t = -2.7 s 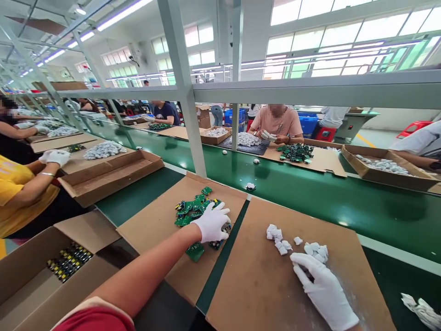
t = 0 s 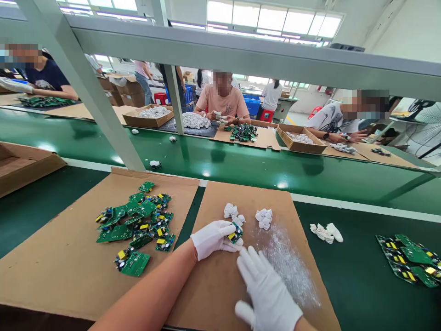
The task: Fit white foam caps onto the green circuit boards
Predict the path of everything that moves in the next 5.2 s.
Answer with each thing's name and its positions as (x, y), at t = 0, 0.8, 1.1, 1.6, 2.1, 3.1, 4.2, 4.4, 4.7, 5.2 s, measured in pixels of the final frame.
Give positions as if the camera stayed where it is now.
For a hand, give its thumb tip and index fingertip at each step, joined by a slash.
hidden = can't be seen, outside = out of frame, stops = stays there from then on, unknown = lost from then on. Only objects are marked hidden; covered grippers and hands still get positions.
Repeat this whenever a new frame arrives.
green circuit board: (235, 234) (236, 233) (235, 232) (236, 232) (247, 228) (245, 229) (247, 227) (250, 228) (250, 230) (251, 236)
white foam cap: hidden hidden hidden hidden (260, 226) (252, 228) (251, 235) (251, 236) (252, 237) (256, 237)
left hand: (239, 227)/(240, 234) (238, 226)/(240, 233) (238, 225)/(240, 231) (239, 227)/(241, 231) (255, 242)/(260, 225) (254, 235)/(256, 222) (254, 229)/(260, 233) (255, 229)/(260, 238) (254, 231)/(261, 238) (256, 234)/(264, 236)
right hand: (248, 295)/(241, 252) (281, 246)/(276, 240) (287, 237)/(283, 234) (291, 237)/(288, 232) (267, 225)/(260, 220) (257, 234)/(252, 226) (252, 240)/(248, 227) (250, 239)/(248, 218) (250, 242)/(247, 221) (259, 229)/(249, 220)

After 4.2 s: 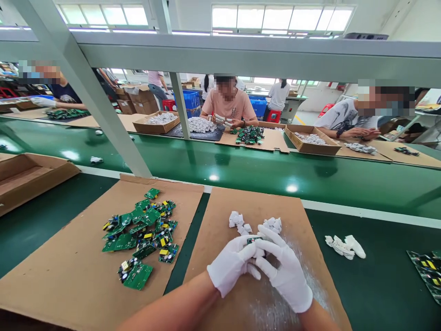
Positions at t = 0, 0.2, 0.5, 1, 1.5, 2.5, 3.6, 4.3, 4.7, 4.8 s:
green circuit board: (254, 241) (256, 242) (257, 244) (258, 251) (258, 255) (258, 244) stops
left hand: (261, 245)/(268, 248) (262, 245)/(268, 255) (261, 247)/(269, 255) (263, 250)/(272, 252) (258, 251)/(266, 250) (259, 244)/(266, 246) (265, 254)/(268, 248) (264, 248)/(269, 248) (257, 243)/(267, 246) (259, 246)/(269, 247)
right hand: (259, 255)/(255, 240) (256, 254)/(254, 230) (257, 258)/(253, 233) (266, 244)/(256, 232) (260, 253)/(256, 233) (260, 246)/(247, 237) (258, 248)/(257, 228) (261, 246)/(247, 242) (261, 249)/(251, 239) (253, 256)/(250, 242)

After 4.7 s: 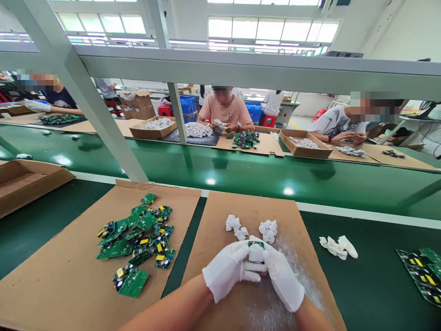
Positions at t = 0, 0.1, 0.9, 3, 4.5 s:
green circuit board: (256, 246) (256, 245) (252, 245) (159, 175) (159, 175)
green circuit board: (165, 259) (165, 259) (165, 259) (233, 242) (253, 241)
white foam cap: (256, 253) (257, 253) (252, 249) (159, 173) (159, 173)
white foam cap: hidden hidden hidden (292, 242) (270, 244)
left hand: (253, 245)/(263, 248) (255, 248)/(264, 249) (256, 246)/(255, 245) (232, 238)/(236, 234) (256, 246)/(251, 228)
right hand: (257, 251)/(247, 242) (249, 258)/(247, 245) (277, 238)/(270, 224) (299, 228)/(294, 251) (269, 245)/(267, 237)

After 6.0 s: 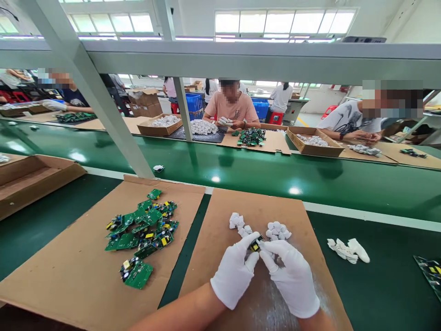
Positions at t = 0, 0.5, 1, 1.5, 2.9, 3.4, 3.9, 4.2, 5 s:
left hand: (259, 253)/(260, 234) (265, 249)/(267, 236) (267, 249)/(266, 244) (265, 246)/(271, 245) (262, 247)/(273, 243) (267, 250)/(272, 245) (264, 246)/(267, 244) stops
right hand: (265, 252)/(262, 247) (264, 250)/(256, 240) (260, 252)/(253, 243) (262, 258)/(260, 232) (261, 252)/(258, 229) (267, 245)/(256, 229) (262, 245)/(252, 232) stops

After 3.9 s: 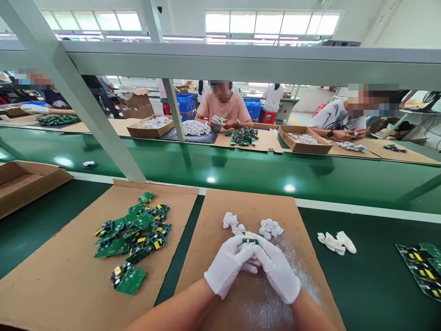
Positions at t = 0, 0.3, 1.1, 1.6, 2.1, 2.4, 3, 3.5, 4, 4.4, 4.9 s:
green circuit board: (250, 242) (251, 239) (250, 240) (250, 242) (252, 241) (252, 243) (252, 240) (252, 240) (256, 241) (284, 219) (230, 178)
white foam cap: (251, 250) (252, 249) (252, 248) (250, 251) (254, 249) (254, 250) (255, 247) (254, 247) (255, 248) (255, 220) (214, 201)
left hand: (256, 244)/(259, 242) (254, 241)/(262, 243) (253, 243)/(261, 242) (250, 237)/(257, 249) (256, 245)/(264, 241) (259, 247)/(265, 244) (255, 244)/(263, 241) (253, 242)/(261, 241) (251, 239)/(258, 241) (251, 216)/(251, 216) (229, 179)/(224, 176)
right hand: (254, 244)/(244, 231) (258, 241)/(246, 231) (255, 249)/(246, 232) (255, 247)/(246, 236) (258, 246)/(248, 234) (257, 243)/(246, 235) (263, 241)/(250, 230) (254, 244)/(248, 231) (247, 256)/(246, 229) (281, 237)/(272, 217) (280, 232)/(277, 229)

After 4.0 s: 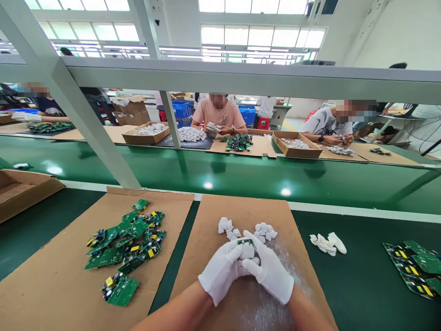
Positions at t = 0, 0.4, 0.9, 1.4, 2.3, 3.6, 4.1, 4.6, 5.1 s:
green circuit board: (245, 242) (265, 220) (224, 183) (161, 189) stops
green circuit board: (151, 250) (151, 250) (151, 250) (151, 250) (149, 243) (235, 240) (238, 243) (245, 251) (239, 242)
white foam cap: (247, 250) (246, 223) (207, 206) (161, 186) stops
white foam cap: hidden hidden hidden hidden (273, 246) (257, 249) (259, 251) (256, 251) (252, 241)
left hand: (245, 243)/(252, 245) (245, 220)/(245, 220) (224, 184)/(220, 181) (173, 218)/(178, 208) (151, 252)/(156, 234) (239, 239)/(241, 236) (246, 257)/(246, 239) (255, 260)/(255, 249) (249, 248)/(247, 236)
right hand: (242, 261)/(241, 234) (275, 241)/(266, 221) (274, 235)/(272, 233) unknown

